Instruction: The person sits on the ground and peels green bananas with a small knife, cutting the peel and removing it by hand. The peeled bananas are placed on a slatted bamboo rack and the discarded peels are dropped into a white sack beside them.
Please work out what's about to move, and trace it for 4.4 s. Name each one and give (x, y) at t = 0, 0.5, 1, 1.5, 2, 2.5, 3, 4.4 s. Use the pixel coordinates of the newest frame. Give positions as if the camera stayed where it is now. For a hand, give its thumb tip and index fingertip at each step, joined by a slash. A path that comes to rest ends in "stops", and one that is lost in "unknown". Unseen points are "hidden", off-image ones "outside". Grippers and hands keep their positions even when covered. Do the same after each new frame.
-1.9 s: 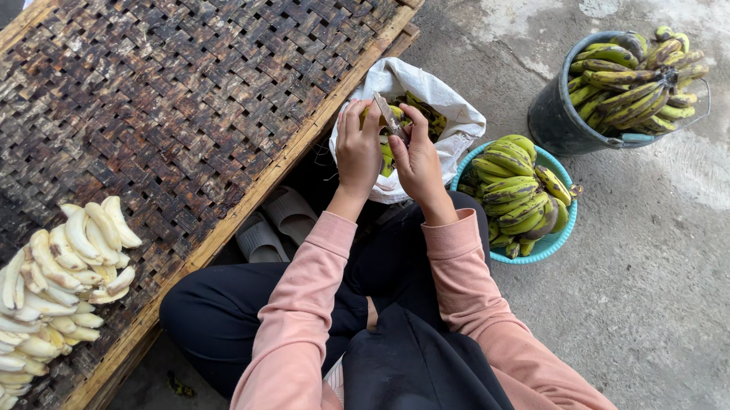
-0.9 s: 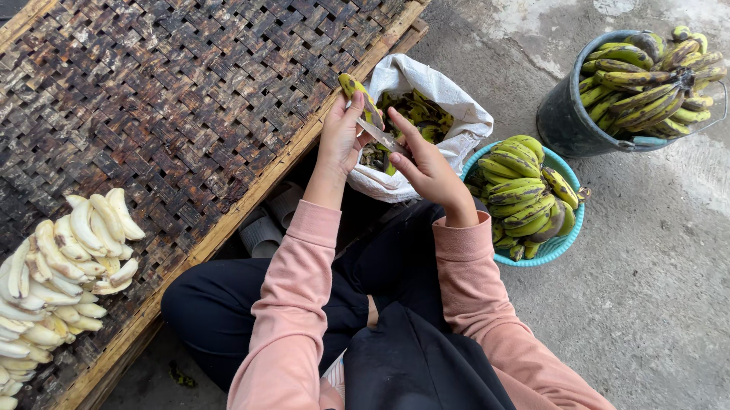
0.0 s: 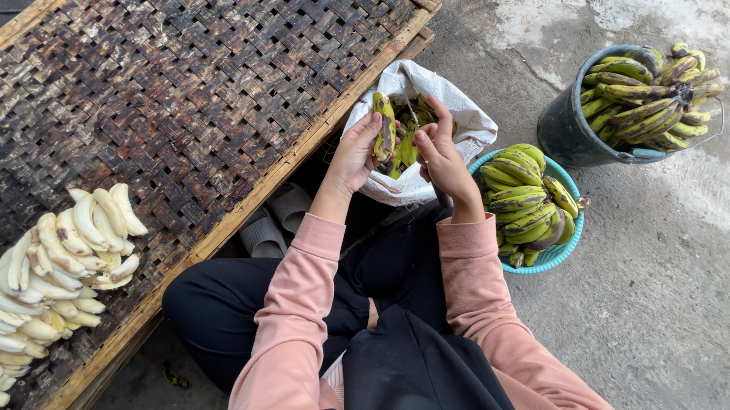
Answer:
small knife: (424, 142) (427, 133) (391, 145) (380, 152) (402, 132) (423, 144) (410, 122) (428, 125)
small banana: (384, 125) (389, 134) (375, 126) (374, 120) (375, 130) (378, 150) (375, 150) (387, 135)
left hand: (376, 116)/(390, 110) (386, 124)/(396, 113) (361, 114)/(380, 113) (362, 111)/(383, 112) (367, 119)/(387, 119) (370, 135)/(391, 139) (369, 136)/(387, 139) (379, 130)/(390, 123)
right hand: (418, 133)/(426, 105) (401, 142)/(404, 135) (404, 143)/(404, 108) (393, 165)/(388, 126) (406, 141)/(398, 113) (416, 133)/(416, 100) (416, 132)/(409, 106) (413, 126)/(403, 134)

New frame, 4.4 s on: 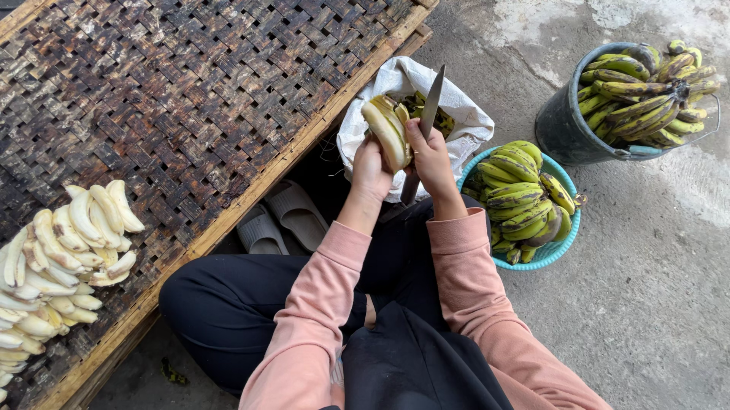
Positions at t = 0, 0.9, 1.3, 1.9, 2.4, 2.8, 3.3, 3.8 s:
small knife: (427, 123) (447, 117) (389, 150) (357, 160) (375, 155) (374, 140) (365, 151) (444, 168)
small banana: (386, 133) (395, 132) (346, 120) (343, 125) (364, 143) (366, 154) (340, 155) (148, 153)
left hand: (377, 127)/(389, 121) (366, 126)/(389, 128) (314, 100)/(323, 89) (317, 94)/(329, 87) (340, 110)/(355, 106) (340, 127)/(365, 111) (324, 129)/(334, 120) (144, 128)/(118, 115)
right hand: (411, 124)/(402, 132) (417, 119)/(419, 111) (394, 153)/(390, 120) (370, 174)/(361, 135) (372, 164)/(369, 121) (374, 158)/(382, 112) (359, 175)/(363, 158) (420, 122)/(436, 94)

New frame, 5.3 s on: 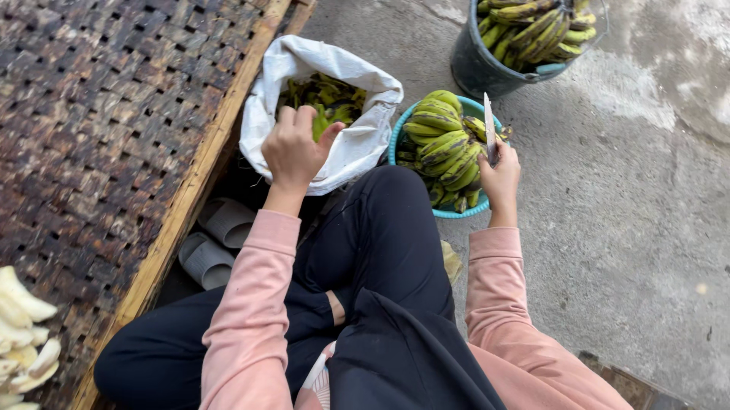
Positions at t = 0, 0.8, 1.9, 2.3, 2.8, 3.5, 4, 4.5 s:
small knife: (490, 134) (496, 65) (279, 112) (276, 111) (311, 88) (322, 94) (287, 145) (340, 82)
small banana: (479, 130) (458, 86) (279, 117) (275, 107) (275, 94) (253, 95) (281, 106) (270, 120)
left hand: (336, 125)/(309, 113) (375, 146)/(357, 100) (286, 118)/(271, 93) (277, 109)/(269, 89) (286, 110)/(289, 87) (227, 88)/(242, 79) (265, 90)/(290, 93) (250, 103)/(279, 98)
right hand: (486, 150)/(498, 137) (465, 101)/(465, 78) (296, 136)/(286, 86) (294, 136)/(287, 89) (318, 97)/(308, 101) (327, 88)/(321, 72) (306, 159)/(279, 124) (338, 86)/(326, 67)

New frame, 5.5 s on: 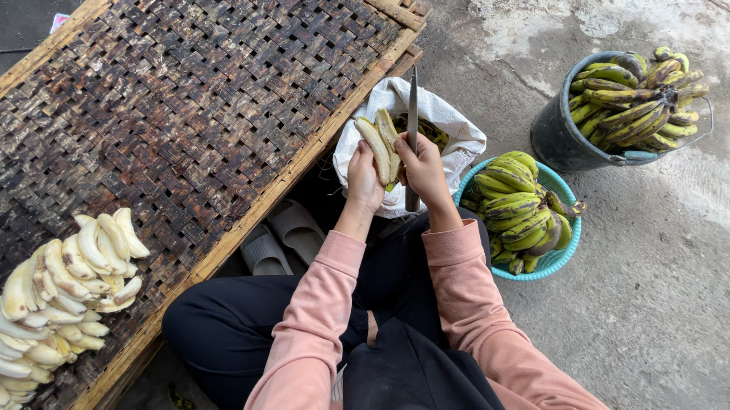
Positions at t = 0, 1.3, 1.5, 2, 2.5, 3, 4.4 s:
small knife: (413, 125) (406, 137) (410, 130) (436, 130) (419, 138) (445, 117) (351, 166)
small banana: (376, 148) (380, 145) (383, 148) (361, 137) (386, 141) (406, 138) (339, 129)
left hand: (361, 141)/(378, 133) (389, 135)/(393, 132) (395, 142)/(386, 128) (353, 130)/(369, 122) (362, 133)/(387, 126) (392, 147)/(379, 129) (309, 103)/(323, 88)
right hand: (397, 141)/(394, 145) (397, 146)/(395, 141) (401, 143)/(398, 137) (424, 131)/(427, 127) (403, 135)/(405, 133) (418, 127)/(419, 125) (368, 185)/(358, 149)

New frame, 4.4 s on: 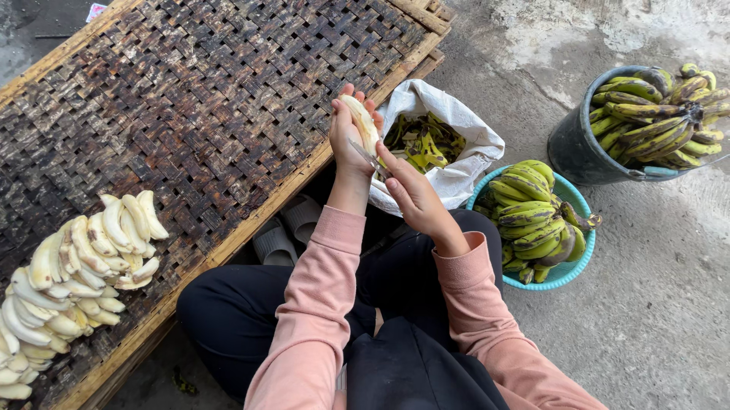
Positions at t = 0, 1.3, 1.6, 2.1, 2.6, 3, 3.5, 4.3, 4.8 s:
small knife: (372, 161) (397, 153) (391, 150) (416, 140) (413, 143) (587, 186) (586, 193) (458, 129) (395, 145)
small banana: (362, 125) (391, 151) (383, 160) (267, 168) (131, 211) (171, 208) stops
small banana: hidden hidden hidden hidden hidden (582, 219) (584, 220) (418, 145) (394, 145)
left hand: (333, 99)/(347, 85) (370, 116)/(393, 106) (370, 132)/(387, 120) (276, 155)/(261, 136) (147, 179)/(128, 170) (220, 165)/(170, 131) (467, 168)/(460, 135) (436, 148)/(423, 118) (392, 155)/(392, 134)
right hand: (387, 181)/(380, 145) (402, 167)/(398, 133) (398, 168)/(392, 138) (416, 159)/(423, 124) (420, 164)/(429, 133) (551, 201)/(573, 191) (568, 213)/(580, 201) (454, 130)/(456, 110) (401, 163)/(407, 126)

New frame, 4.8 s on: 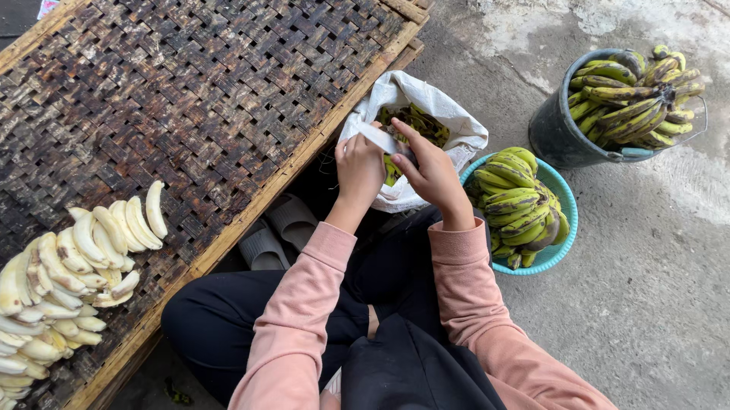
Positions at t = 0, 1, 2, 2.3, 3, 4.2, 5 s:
small knife: (384, 140) (422, 139) (373, 144) (389, 133) (387, 148) (380, 141) (405, 138)
small banana: (382, 139) (387, 129) (368, 128) (377, 132) (375, 141) (363, 128) (374, 126)
left hand: (380, 149)/(379, 128) (390, 138)/(384, 110) (357, 119)/(368, 118) (376, 127)/(382, 126) (364, 132)/(379, 135) (375, 141)/(371, 121) (374, 138)/(375, 117)
right hand: (391, 158)/(396, 120) (435, 124)/(414, 142) (382, 162)/(386, 122) (400, 151)/(399, 124) (402, 162)/(399, 122) (395, 159)/(393, 119) (412, 145)/(399, 128)

